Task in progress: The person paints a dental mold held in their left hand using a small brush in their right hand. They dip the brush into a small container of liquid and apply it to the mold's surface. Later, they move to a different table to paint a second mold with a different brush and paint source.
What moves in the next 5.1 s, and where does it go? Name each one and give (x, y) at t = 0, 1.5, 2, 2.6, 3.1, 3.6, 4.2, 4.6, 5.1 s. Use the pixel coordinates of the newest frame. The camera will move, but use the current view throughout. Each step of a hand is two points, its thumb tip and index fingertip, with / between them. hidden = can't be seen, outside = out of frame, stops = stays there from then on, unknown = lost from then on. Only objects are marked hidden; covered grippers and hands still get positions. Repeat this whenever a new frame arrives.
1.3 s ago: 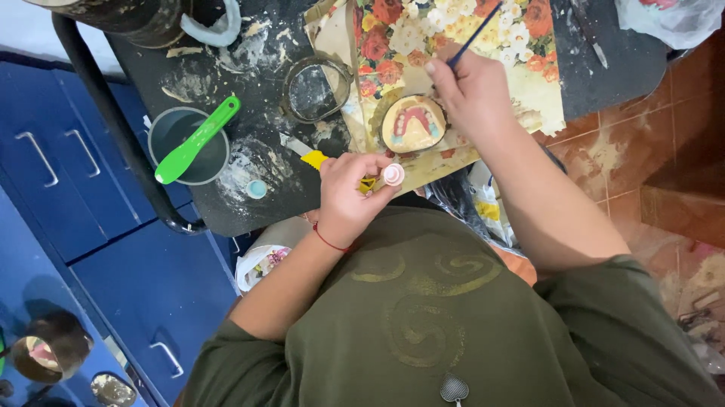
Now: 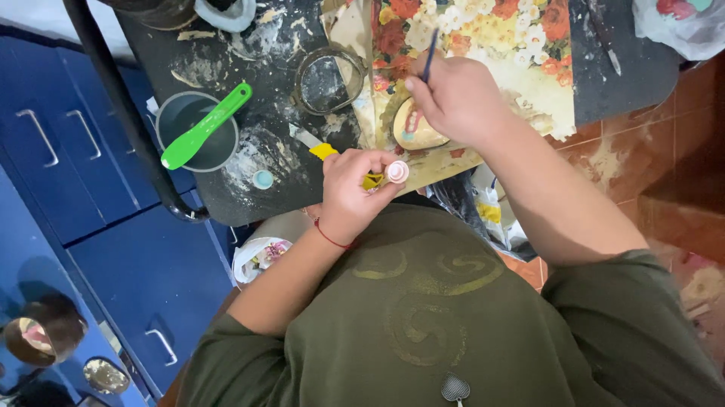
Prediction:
blue-handled paintbrush: (428, 66) (511, 162) (489, 191) (413, 147) (311, 136) (233, 379) outside outside outside
small bottle with pale pink top: (397, 172) (373, 164) (309, 175) (302, 168) (304, 174) stops
brass dental flask ring: (328, 80) (328, 80) (328, 80) (328, 80) (291, 153) outside outside outside outside
left hand: (399, 179)/(395, 166) (385, 181)/(373, 157) (315, 182)/(303, 166) (306, 195)/(290, 169) (279, 261)/(273, 245) outside outside outside outside
right hand: (409, 80)/(421, 84) (485, 146)/(470, 139) (465, 171)/(456, 160) (387, 162)/(387, 145) (308, 196)/(293, 136) outside/(227, 389) outside outside/(174, 404) outside

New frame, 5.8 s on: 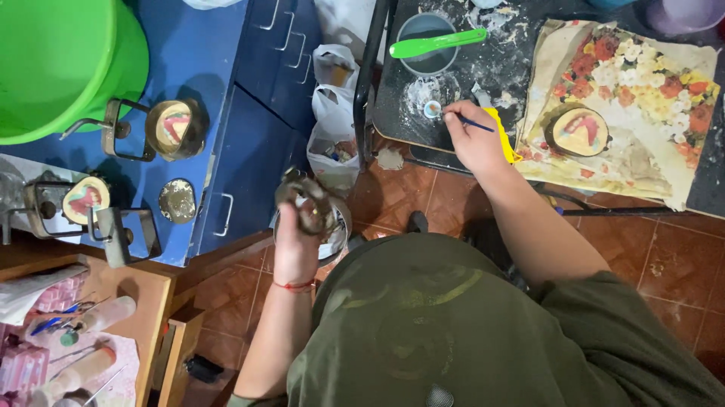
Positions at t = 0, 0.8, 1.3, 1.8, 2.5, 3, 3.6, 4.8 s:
blue-handled paintbrush: (464, 120) (480, 143) (448, 232) (444, 230) (462, 204) (436, 190) (467, 109) (484, 208)
brass dental flask ring: (306, 203) (363, 174) (363, 182) (355, 190) (352, 193) (397, 186) (378, 163) (396, 168)
left hand: (284, 204)/(303, 182) (387, 218)/(347, 138) (389, 224)/(348, 138) (379, 225)/(338, 149) (389, 216)/(336, 160) (386, 226)/(368, 138) (387, 206)/(366, 134) (399, 212)/(393, 135)
right hand: (450, 113)/(445, 112) (474, 138)/(453, 143) (413, 213)/(406, 211) (399, 215)/(400, 223) (432, 187)/(416, 191) (389, 243)/(414, 166) (451, 106)/(447, 107) (444, 187)/(430, 192)

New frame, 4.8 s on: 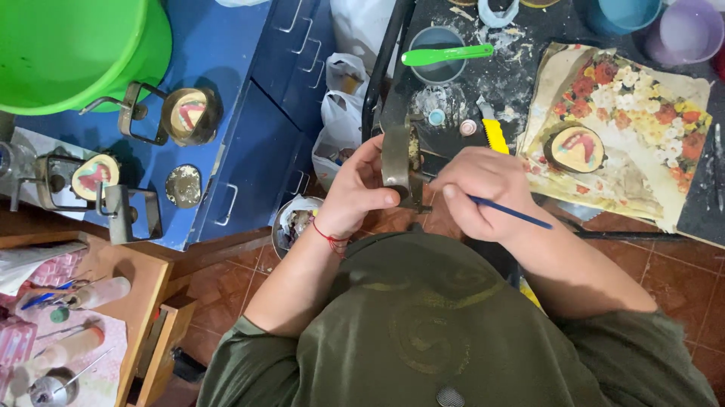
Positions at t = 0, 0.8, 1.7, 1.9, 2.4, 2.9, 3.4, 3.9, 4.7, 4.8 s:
blue-handled paintbrush: (481, 201) (471, 209) (463, 231) (478, 241) (488, 218) (475, 193) (463, 178) (467, 119) (490, 176) (484, 203)
brass dental flask ring: (401, 162) (396, 168) (394, 188) (395, 189) (397, 189) (410, 192) (401, 184) (392, 172) (412, 165) (416, 165)
left hand: (401, 202)/(400, 133) (398, 215)/(391, 132) (409, 235)/(385, 145) (409, 234)/(385, 151) (417, 229)/(387, 158) (416, 208)/(409, 180) (397, 212)/(393, 156) (389, 194)/(387, 149) (396, 166)/(409, 153) (401, 165)/(414, 154)
right hand: (445, 178)/(431, 184) (447, 209)/(429, 201) (436, 217)/(424, 215) (439, 218)/(427, 216) (468, 205)/(446, 198) (462, 197)/(444, 168) (438, 195)/(443, 139) (454, 120)/(452, 116) (477, 161)/(459, 160) (458, 183)/(445, 184)

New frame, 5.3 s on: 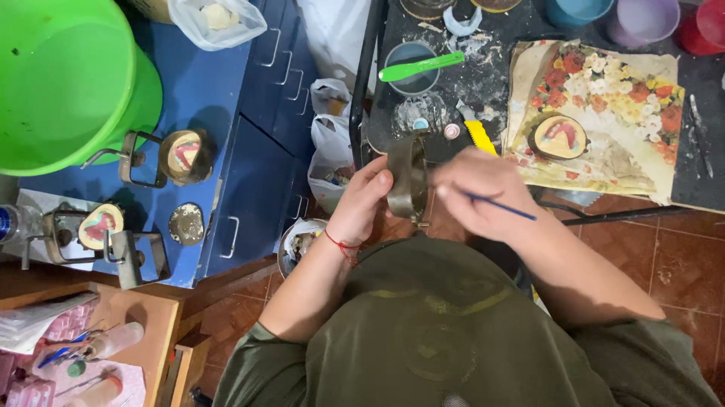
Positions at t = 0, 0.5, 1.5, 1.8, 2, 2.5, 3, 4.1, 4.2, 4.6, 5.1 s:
blue-handled paintbrush: (476, 198) (489, 199) (519, 228) (560, 242) (611, 241) (591, 257) (591, 243) (522, 202) (497, 201) (406, 208) (391, 216)
brass dental flask ring: (407, 176) (404, 177) (428, 187) (460, 177) (508, 151) (571, 136) (568, 135) (410, 173) (366, 197) (262, 255) (192, 219)
denture mold in brass flask base: (558, 137) (558, 137) (558, 137) (558, 137) (558, 137) (558, 137) (563, 137) (411, 176) (367, 200) (265, 257) (195, 220)
left hand: (391, 173)/(407, 165) (392, 172)/(409, 157) (429, 226)/(428, 142) (460, 220)/(458, 138) (502, 191)/(507, 121) (556, 158)/(584, 119) (554, 160)/(577, 120) (413, 203)/(411, 150) (375, 221)/(361, 175) (282, 271)/(246, 244) (218, 234)/(176, 213)
right hand: (441, 180)/(431, 184) (456, 184)/(444, 186) (493, 213)/(476, 205) (539, 220)/(518, 219) (595, 222)/(579, 210) (585, 243)/(576, 236) (585, 231)/(576, 224) (514, 197)/(503, 188) (484, 195)/(473, 187) (392, 204)/(383, 201) (376, 215)/(368, 210)

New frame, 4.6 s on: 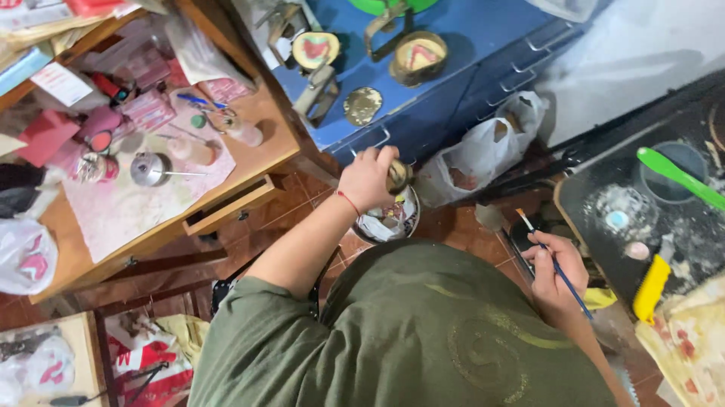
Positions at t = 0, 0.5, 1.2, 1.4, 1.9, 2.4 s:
blue-handled paintbrush: (553, 261) (534, 255) (394, 116) (385, 108) (431, 95) (314, 30)
brass dental flask ring: (393, 175) (373, 99) (347, 204) (335, 205) (374, 103) (351, 98)
denture mold in brass flask base: (394, 179) (374, 102) (348, 206) (336, 206) (375, 105) (352, 100)
left hand: (394, 200)/(394, 156) (376, 128)/(370, 84) (350, 230)/(343, 187) (344, 227)/(335, 184) (374, 125)/(373, 83) (375, 113)/(380, 86)
right hand: (545, 248)/(538, 237) (523, 241)/(517, 231) (380, 112)/(375, 109) (374, 105)/(371, 103) (417, 85)/(408, 76) (305, 46)/(303, 30)

